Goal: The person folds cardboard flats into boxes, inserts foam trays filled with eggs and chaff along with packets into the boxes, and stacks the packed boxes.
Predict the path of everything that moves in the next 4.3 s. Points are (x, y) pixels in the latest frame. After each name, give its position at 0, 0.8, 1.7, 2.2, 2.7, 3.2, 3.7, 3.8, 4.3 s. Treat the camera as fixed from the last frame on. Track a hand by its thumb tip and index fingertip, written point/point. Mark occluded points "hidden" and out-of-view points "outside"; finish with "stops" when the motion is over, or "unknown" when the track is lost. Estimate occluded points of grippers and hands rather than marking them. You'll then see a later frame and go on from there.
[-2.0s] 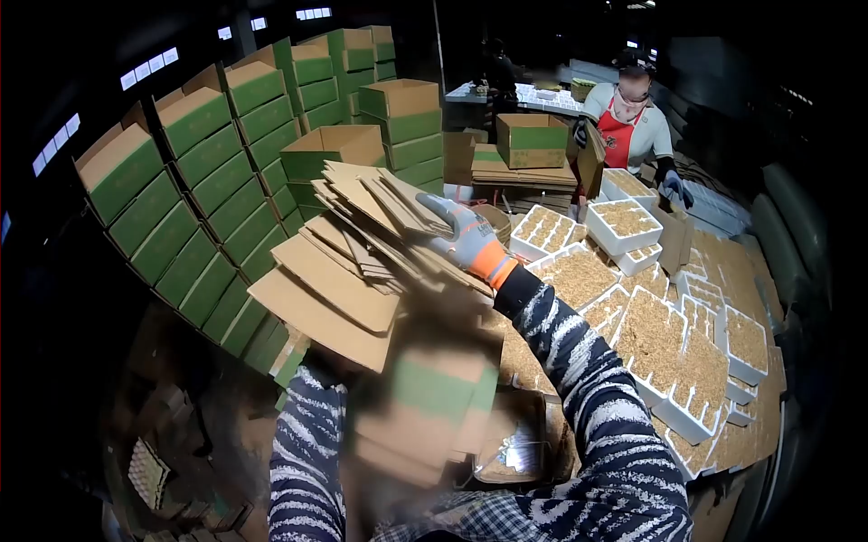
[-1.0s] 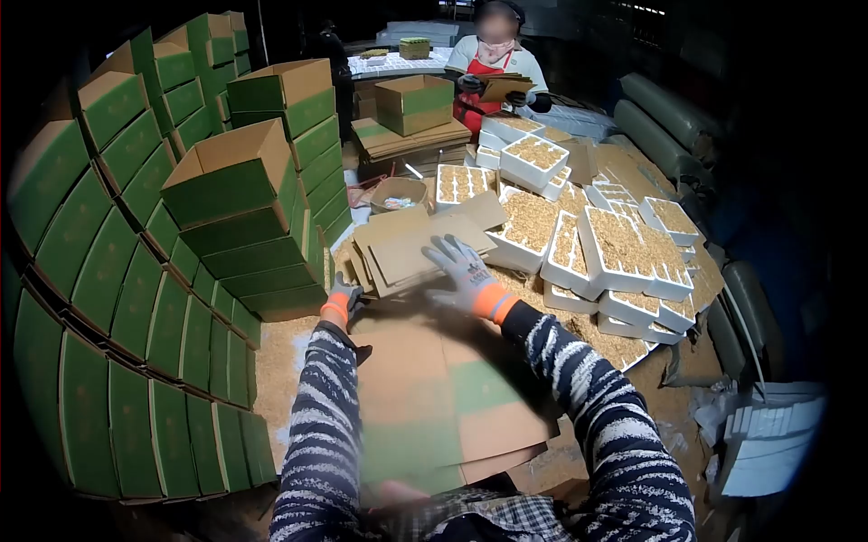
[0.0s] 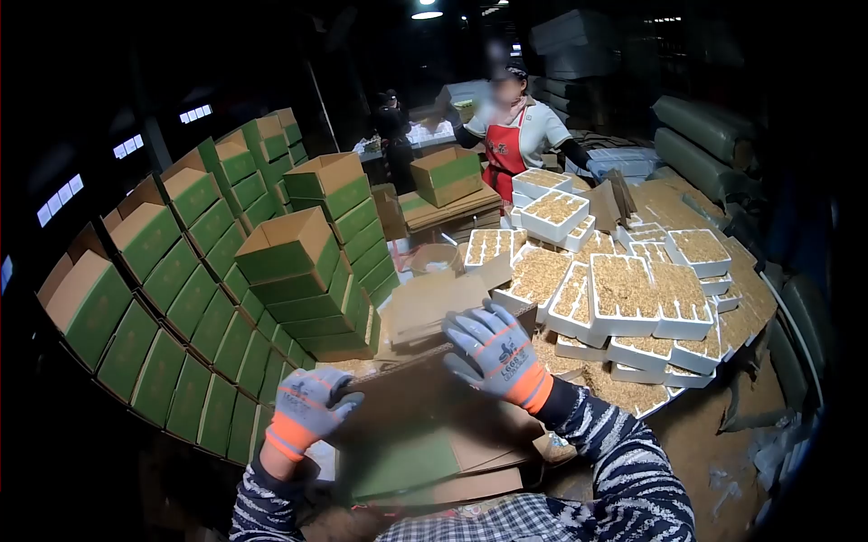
green and brown cardboard box: (414, 406) (443, 390) (406, 392) (409, 391) (439, 387) (412, 390) (405, 391) (404, 389) (409, 401)
white foam tray with chaff: (624, 294) (624, 294) (624, 294) (624, 288) (494, 292) (392, 369) (440, 367) stops
left hand: (361, 405)/(345, 382) (396, 403)/(409, 390) (383, 423)/(405, 410) (340, 362)/(332, 340) (357, 353)/(354, 334) (336, 372)/(326, 338) (334, 371)/(334, 336) (334, 355)/(333, 327) (436, 302)/(440, 280)
right hand: (453, 367)/(451, 327) (410, 431)/(406, 386) (576, 351)/(578, 348) (630, 305)/(637, 317) (562, 289)/(558, 268) (454, 364)/(453, 356) (554, 389)/(545, 376) (567, 425)/(557, 419) (561, 418)/(559, 405)

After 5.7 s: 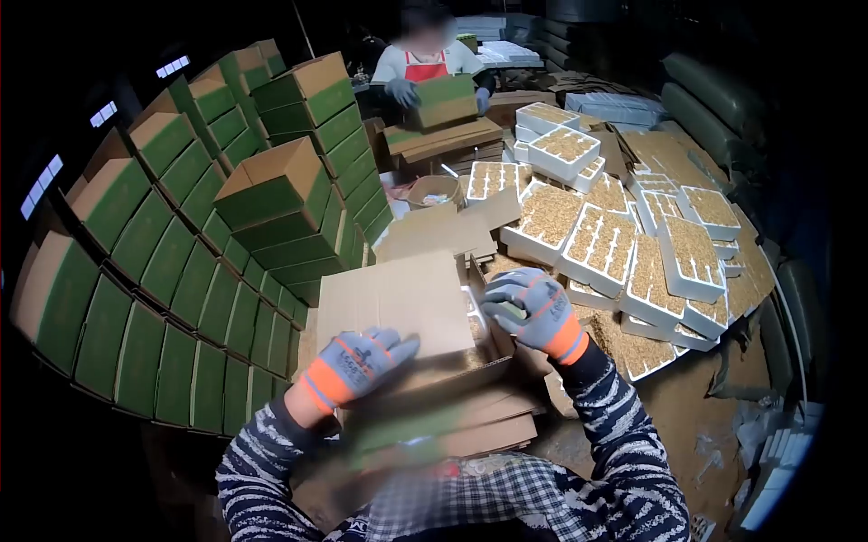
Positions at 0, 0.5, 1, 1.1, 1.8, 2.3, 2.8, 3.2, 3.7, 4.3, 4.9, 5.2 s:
green and brown cardboard box: (420, 366) (415, 344) (421, 348) (422, 345) (424, 344) (378, 115) (259, 165) stops
green and brown cardboard box: hidden hidden hidden hidden (276, 342) (276, 342) (276, 342) (280, 333) (289, 428) (522, 539) (524, 355) (538, 329)
brown cardboard sheet: (393, 308) (401, 330) (426, 343) (430, 339) (414, 349) (379, 109) (247, 151) hidden hidden hidden hidden hidden
left hand: (389, 360)/(411, 341) (432, 390)/(448, 357) (390, 384)/(404, 341) (393, 381)/(403, 342) (362, 364)/(367, 351) (240, 205)/(209, 203) (253, 219)/(223, 210) (358, 314)/(343, 284) (376, 353)/(365, 324) (366, 295)/(370, 276) (309, 318)/(306, 299) (366, 323)/(376, 282)
right hand: (491, 315)/(489, 302) (456, 323)/(443, 301) (483, 301)/(471, 278) (505, 296)/(494, 270) (472, 344)/(484, 309) (441, 139)/(455, 119) (305, 156)/(306, 150) (369, 333)/(367, 291) (446, 322)/(450, 259) (449, 398)/(443, 373) (468, 355)/(450, 320) (462, 355)/(468, 334)

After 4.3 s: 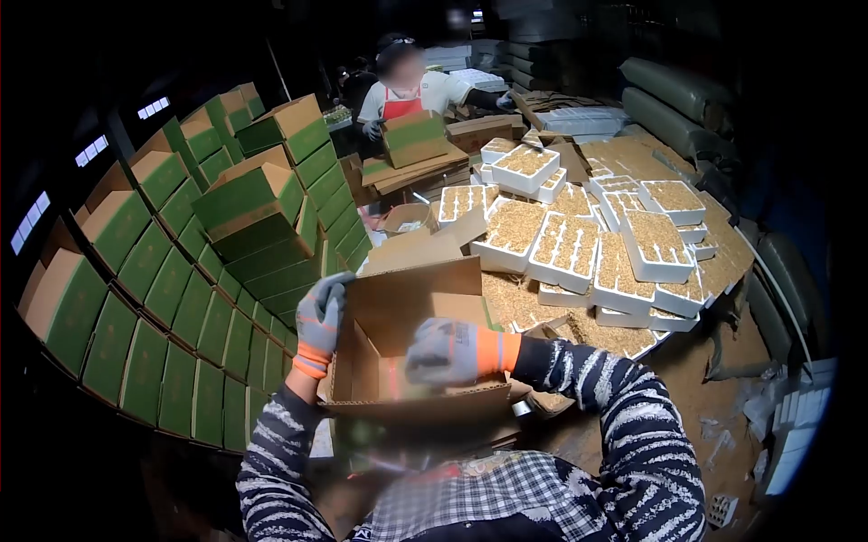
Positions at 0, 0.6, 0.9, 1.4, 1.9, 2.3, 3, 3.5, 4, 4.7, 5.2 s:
green and brown cardboard box: (414, 346) (448, 313) (424, 296) (424, 306) (407, 311) (404, 315) (397, 321) (397, 322) (395, 321) (390, 327) (388, 327)
white foam tray with chaff: (656, 244) (656, 244) (656, 244) (655, 245) (630, 273) (602, 252) (381, 309) (402, 319) (402, 319) hidden hidden
brown cardboard sheet: hidden hidden hidden (512, 266) (512, 266) (512, 266) (512, 266) (512, 266) (504, 268) (373, 308) (384, 328)
left hand: (346, 297)/(348, 280) (299, 328)/(295, 313) (347, 319)/(354, 287) (330, 300)/(322, 279) (332, 311)/(328, 281) (343, 302)/(339, 283) (328, 325)/(323, 294) (322, 325)/(323, 290) (326, 329)/(324, 291) (323, 327)/(320, 296) (336, 358)/(340, 335)
right hand: (422, 377)/(416, 357) (437, 340)/(419, 314) (435, 348)/(441, 332) (657, 262)/(676, 276) (657, 298)/(669, 289) (641, 294)/(641, 282) (443, 306)/(440, 299) (545, 374)/(553, 365) (524, 286)/(524, 280) (411, 328)/(406, 327) (451, 283)/(453, 251)

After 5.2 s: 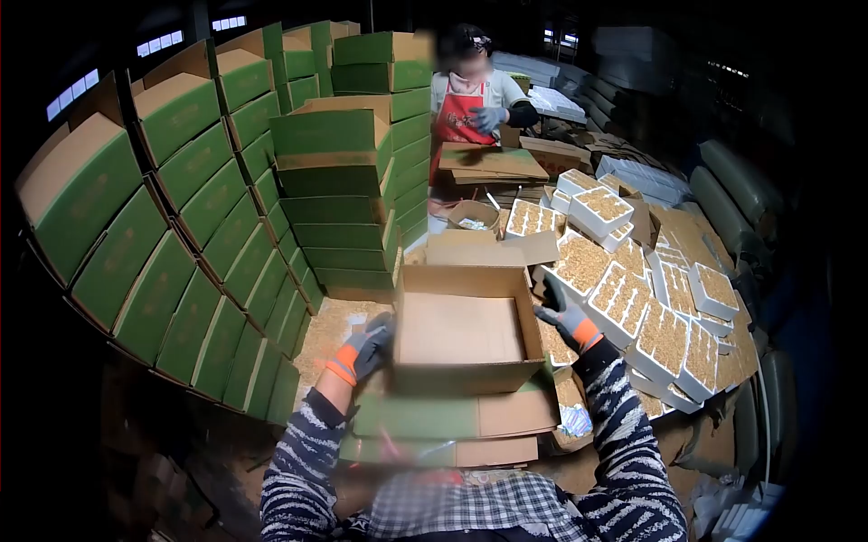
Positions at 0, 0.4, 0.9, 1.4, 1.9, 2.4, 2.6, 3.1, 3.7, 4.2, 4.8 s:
green and brown cardboard box: (464, 329) (455, 322) (445, 64) (324, 102) stops
green and brown cardboard box: (454, 413) (454, 413) (454, 413) (454, 413) (441, 373) (438, 377) (464, 360) (493, 372) (444, 314) (472, 358) (467, 352)
brown cardboard sheet: (458, 329) (430, 327) (449, 52) hidden hidden hidden hidden hidden hidden hidden hidden
left hand: (387, 342)/(400, 320) (391, 304)/(407, 299) (286, 139)/(264, 130) (305, 172)/(262, 166) (432, 376)/(423, 347) (450, 342)/(431, 326) (411, 321)/(404, 317) (454, 367)/(470, 348) (450, 305)/(446, 277) (462, 345)/(477, 328) (425, 318)/(421, 292)
right hand: (538, 305)/(545, 273) (500, 328)/(522, 291) (484, 89)/(510, 75) (398, 147)/(397, 132) (461, 436)/(441, 408) (542, 355)/(541, 319) (578, 321)/(571, 311) (526, 450)/(490, 411) (470, 376)/(473, 363) (651, 353)/(649, 373) (688, 378)/(686, 367)

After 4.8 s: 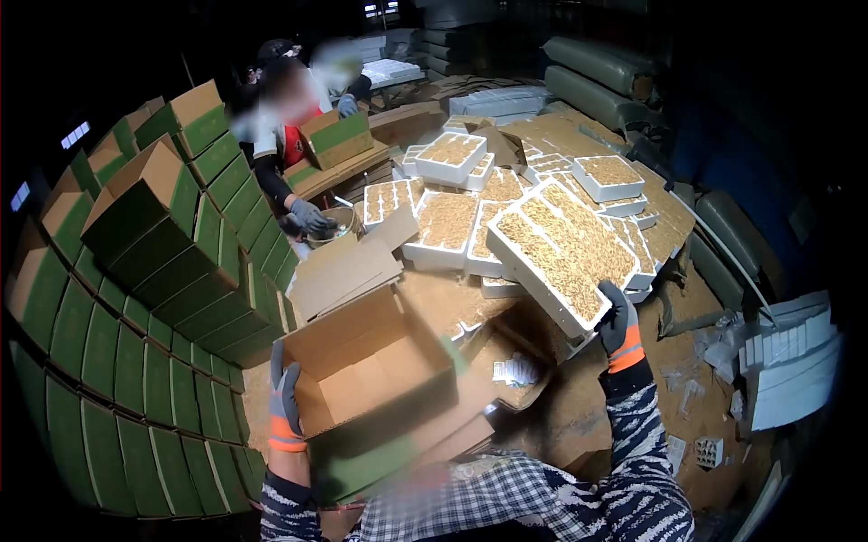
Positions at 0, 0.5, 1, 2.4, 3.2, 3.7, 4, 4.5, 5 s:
green and brown cardboard box: (366, 369) (367, 382) (349, 374) (355, 374) stops
white foam tray with chaff: (560, 255) (344, 358) (354, 374) (354, 374) (354, 374) (354, 374) (354, 374) hidden hidden
brown cardboard sheet: hidden hidden (355, 269) (297, 241) (265, 313) (309, 321) (360, 386) stops
small printed packet: hidden hidden hidden (513, 347) (501, 357) (390, 331) hidden hidden hidden
left hand: (294, 367)/(282, 343) (293, 387)/(271, 354) (278, 405)/(260, 359) (240, 287)/(240, 266) (198, 405)/(183, 378) (261, 395)/(262, 378) (330, 434)/(342, 421) (275, 406)/(266, 386) (291, 407)/(277, 383)
right hand: (606, 292)/(599, 280) (361, 316)/(360, 286) (409, 300)/(409, 288) (519, 346)/(520, 346) (500, 360)/(523, 349) (402, 339)/(394, 300) (388, 357)/(365, 340) (388, 371)/(366, 341) (409, 385)/(364, 384)

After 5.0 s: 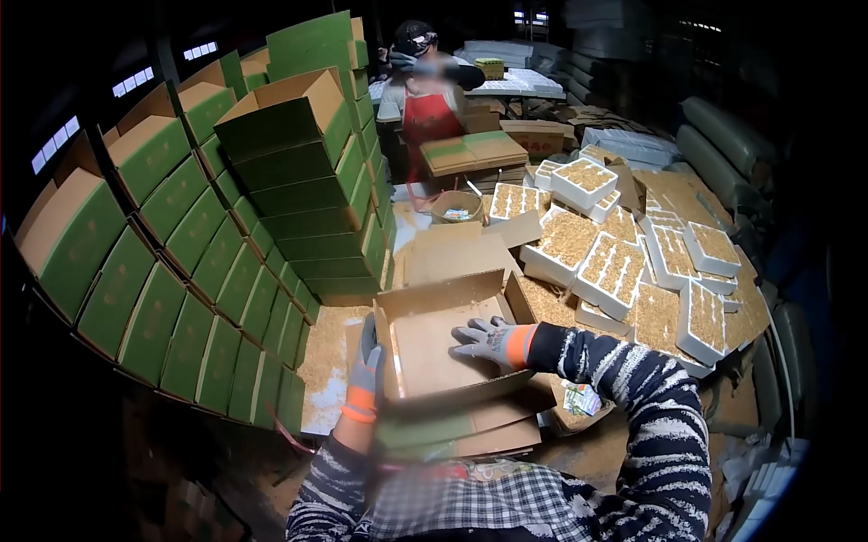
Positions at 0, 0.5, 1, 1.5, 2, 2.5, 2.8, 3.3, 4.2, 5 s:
green and brown cardboard box: (452, 343) (450, 347) (458, 115) (277, 74) (273, 88) stops
green and brown cardboard box: hidden (437, 368) (437, 368) (437, 368) (443, 378) (454, 344) (434, 364) (460, 345) (440, 359) (459, 361)
white foam tray with chaff: (612, 271) (612, 271) (612, 271) (612, 271) (612, 271) (612, 271) (612, 271) (612, 271) (612, 271) (629, 292)
brown cardboard sheet: (445, 350) (450, 354) (450, 127) hidden hidden hidden hidden hidden hidden hidden
left hand: (381, 347)/(373, 322) (412, 373)/(395, 351) (265, 174)/(240, 155) (247, 141)/(231, 143) (407, 341)/(401, 317) (404, 327)/(392, 304) (385, 329)/(381, 325) (436, 368)/(454, 349) (419, 427)/(430, 410) (396, 357)/(386, 325)
right hand: (495, 367)/(456, 352) (493, 363)/(509, 324) (532, 150)/(537, 123) (329, 66)/(334, 86) (431, 371)/(426, 333) (497, 311)/(507, 260) (514, 363)/(526, 347) (480, 417)/(463, 367) (578, 333)/(583, 321) (643, 349)/(655, 329)

